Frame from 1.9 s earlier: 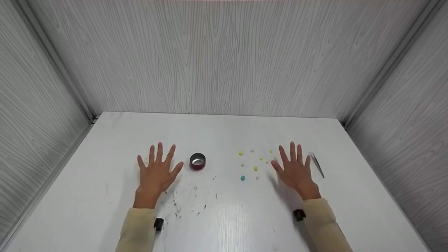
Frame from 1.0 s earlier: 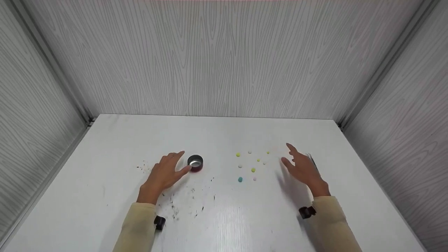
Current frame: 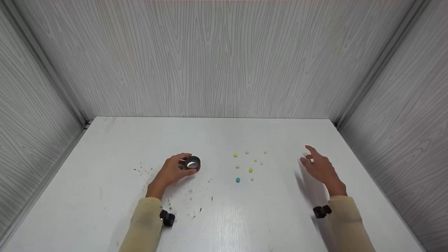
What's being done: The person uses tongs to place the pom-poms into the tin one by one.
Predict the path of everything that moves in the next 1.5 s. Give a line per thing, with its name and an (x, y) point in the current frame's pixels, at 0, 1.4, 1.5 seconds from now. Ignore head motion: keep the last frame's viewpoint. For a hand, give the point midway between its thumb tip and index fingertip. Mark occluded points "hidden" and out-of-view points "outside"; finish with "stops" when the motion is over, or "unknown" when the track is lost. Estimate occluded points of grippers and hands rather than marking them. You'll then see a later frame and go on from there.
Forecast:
right hand: (300, 148) (305, 157) (305, 157)

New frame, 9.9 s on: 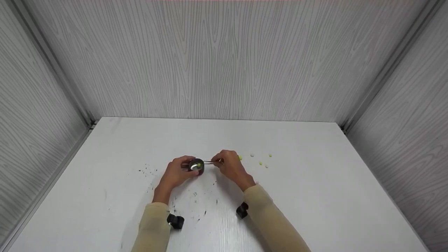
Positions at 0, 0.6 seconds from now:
metal tweezers: (212, 162) (227, 158)
right hand: (210, 159) (223, 155)

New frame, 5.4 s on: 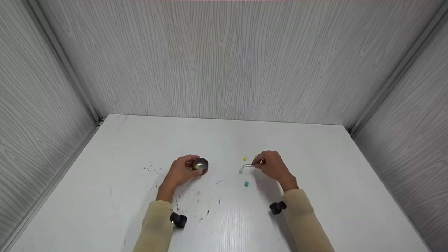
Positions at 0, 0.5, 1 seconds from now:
metal tweezers: (253, 165) (250, 163) (243, 162)
white pom-pom: (242, 167) (237, 167) (231, 166)
right hand: (251, 162) (246, 160) (240, 159)

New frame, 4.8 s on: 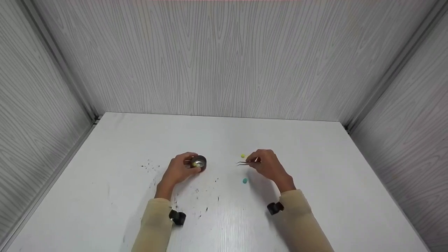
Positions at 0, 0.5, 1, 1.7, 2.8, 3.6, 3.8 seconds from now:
metal tweezers: (249, 163) (255, 167) (257, 173) (256, 175) (254, 171) (240, 159) (235, 158)
blue pom-pom: (245, 181) (245, 181) (245, 181) (245, 181) (243, 177) (229, 163) (224, 161)
right hand: (245, 160) (251, 165) (255, 170) (253, 173) (251, 168) (237, 156) (232, 155)

